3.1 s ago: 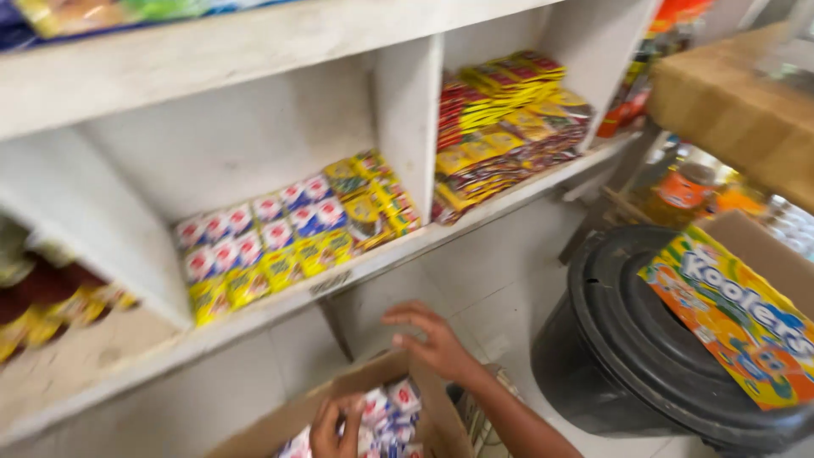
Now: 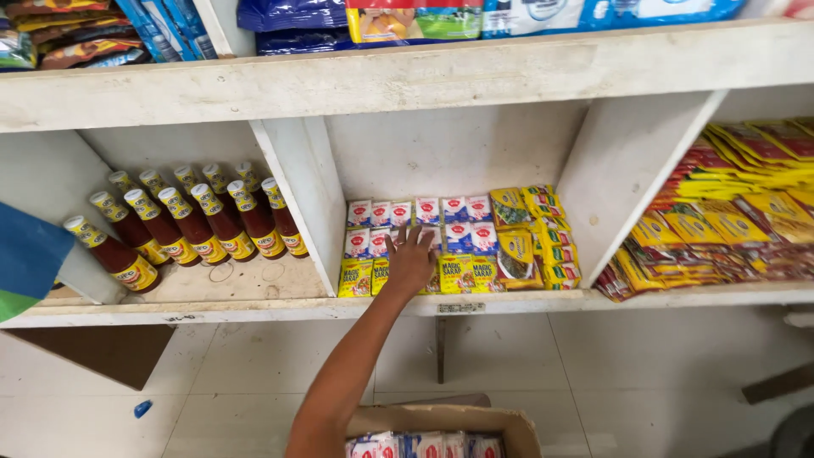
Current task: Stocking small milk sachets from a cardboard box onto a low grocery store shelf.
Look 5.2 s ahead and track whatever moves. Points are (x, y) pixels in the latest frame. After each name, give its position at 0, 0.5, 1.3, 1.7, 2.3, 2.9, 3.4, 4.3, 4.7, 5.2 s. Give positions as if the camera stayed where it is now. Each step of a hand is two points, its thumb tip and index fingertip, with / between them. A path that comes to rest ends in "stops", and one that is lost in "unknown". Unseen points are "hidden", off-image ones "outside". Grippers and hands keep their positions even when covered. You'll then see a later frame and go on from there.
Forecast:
open cardboard box: (439, 438) (439, 438) outside outside stops
folded white and blue sachet strip: hidden hidden hidden hidden hidden outside outside outside stops

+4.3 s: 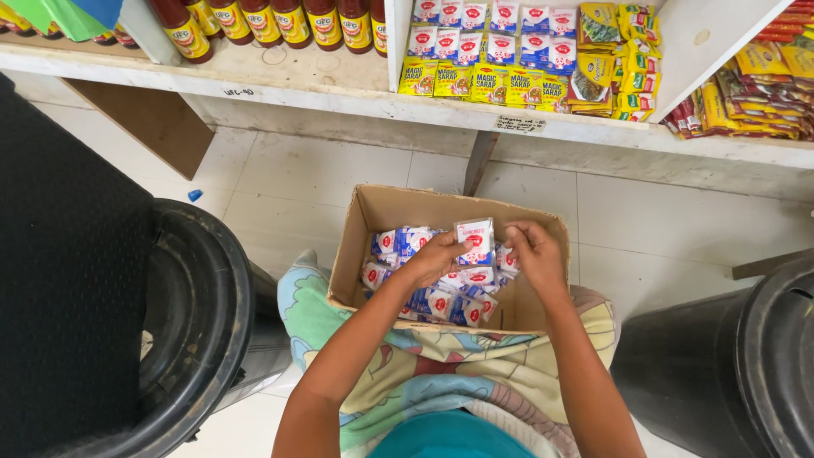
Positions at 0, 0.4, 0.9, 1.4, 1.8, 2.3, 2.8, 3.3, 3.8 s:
folded white and blue sachet strip: (474, 254) (481, 249) (478, 248) (488, 270) (494, 267) (483, 253) (491, 261) stops
left hand: (472, 243)/(482, 239) (476, 250)/(482, 240) (476, 256)/(480, 244) (448, 238)/(452, 229) (456, 234)/(461, 247) (475, 254)/(474, 247) (483, 259)/(484, 257) (480, 264)/(483, 257) (478, 256)/(482, 258)
right hand: (507, 235)/(501, 232) (491, 253)/(491, 251) (486, 254)/(485, 249) (491, 258)/(493, 263) (494, 255)/(493, 262) (492, 260)/(492, 252) (496, 253)/(497, 251) (500, 247)/(497, 247) (498, 264)/(492, 263)

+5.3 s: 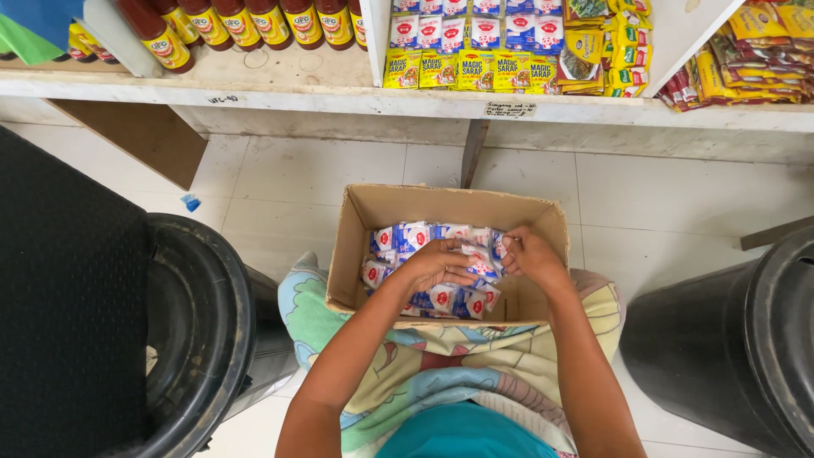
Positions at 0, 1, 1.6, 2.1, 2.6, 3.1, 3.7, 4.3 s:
folded white and blue sachet strip: (481, 261) (488, 268) (485, 271) (481, 256) (476, 227) (481, 231) (467, 270) (504, 203)
left hand: (471, 257)/(472, 247) (480, 276)/(484, 249) (483, 265)/(485, 263) (477, 246)/(483, 247) (470, 241)/(471, 222) (476, 251)/(473, 220) (456, 282)/(454, 244) (471, 189)/(476, 172)
right hand: (504, 242)/(504, 242) (503, 241)/(515, 218) (504, 236)/(501, 227) (509, 230)/(502, 232) (486, 265)/(482, 240) (491, 264)/(483, 247) (502, 232)/(496, 225) (518, 199)/(511, 181)

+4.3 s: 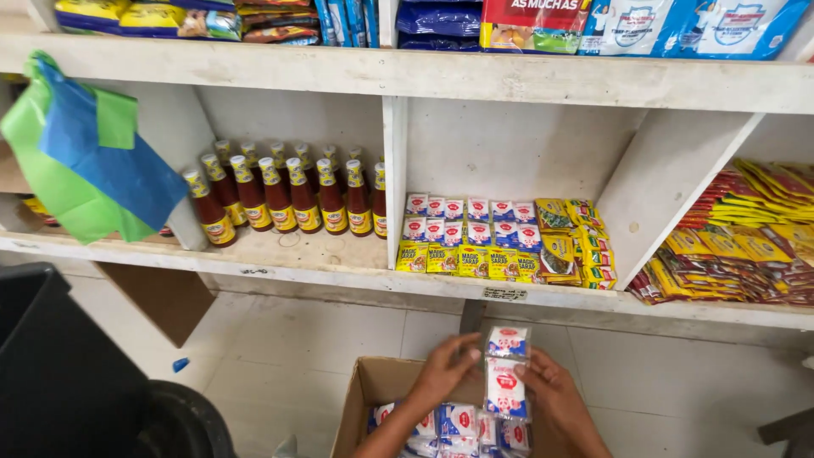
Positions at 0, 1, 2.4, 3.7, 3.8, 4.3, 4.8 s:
open cardboard box: (445, 413) (442, 381) (467, 441) stops
folded white and blue sachet strip: (506, 371) (447, 231) (458, 220) stops
folded white and blue sachet strip: hidden hidden hidden (449, 422) (452, 415) (464, 389) (465, 376)
left hand: (476, 357)/(479, 341) (464, 360)/(461, 361) (450, 348)/(453, 340) (449, 438)/(457, 409) (454, 432)/(466, 401) (464, 394)/(469, 377) (460, 379)/(463, 363)
right hand: (519, 368)/(510, 350) (451, 229)/(455, 215) (463, 358)/(458, 348) (475, 405)/(485, 401) (477, 389)/(483, 400) (478, 379)/(476, 379) (476, 386)/(470, 366)

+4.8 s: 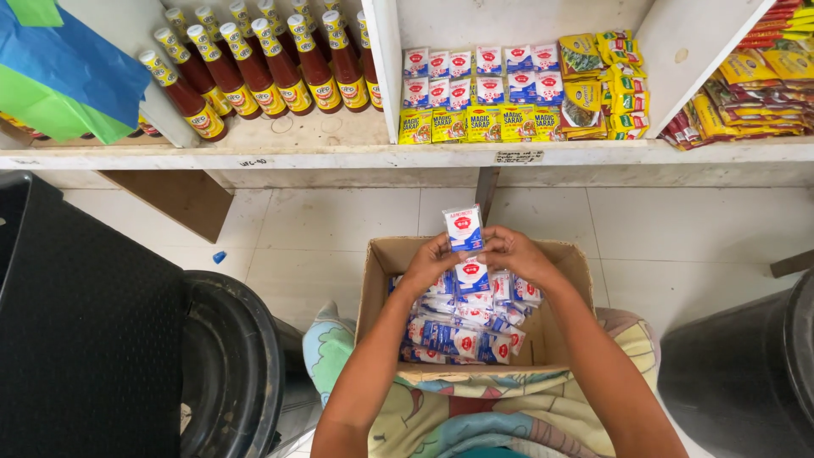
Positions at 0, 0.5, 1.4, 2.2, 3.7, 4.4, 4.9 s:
open cardboard box: (473, 308) (473, 308) (473, 308) (468, 274) (487, 329) stops
folded white and blue sachet strip: (467, 251) (468, 244) (465, 248) (457, 95) (465, 99) stops
left hand: (463, 254)/(467, 239) (458, 251)/(453, 223) (457, 242)/(458, 241) (459, 252)/(459, 242) (465, 278)/(472, 271) (440, 321)/(442, 315) (444, 340)/(449, 328)
right hand: (479, 259)/(473, 240) (481, 248)/(476, 248) (477, 255)/(476, 224) (465, 97)/(463, 71) (486, 230)/(474, 211) (502, 324)/(500, 313) (499, 318)/(494, 303)

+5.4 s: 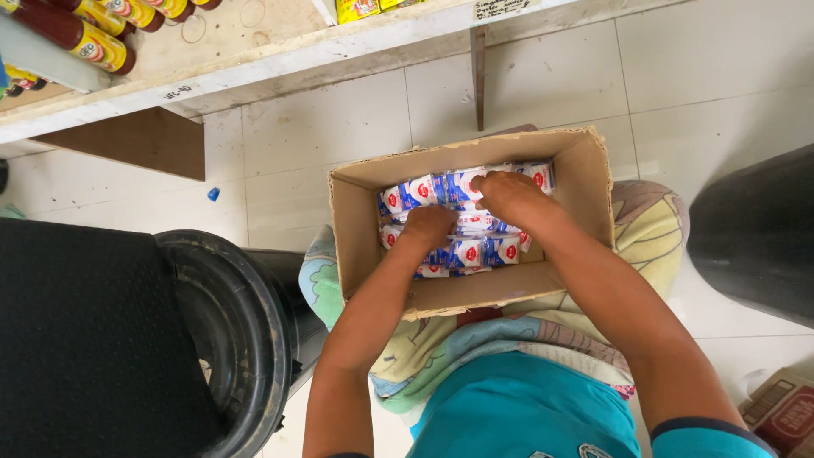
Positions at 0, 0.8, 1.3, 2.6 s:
folded white and blue sachet strip: hidden (472, 232) (468, 206) (465, 164)
left hand: (444, 246)/(447, 232) (470, 228)/(472, 221) (464, 227)/(469, 205) (460, 205)/(458, 195)
right hand: (478, 206)/(478, 190) (501, 243)/(490, 228) (485, 220)/(490, 212) (479, 169)/(474, 169)

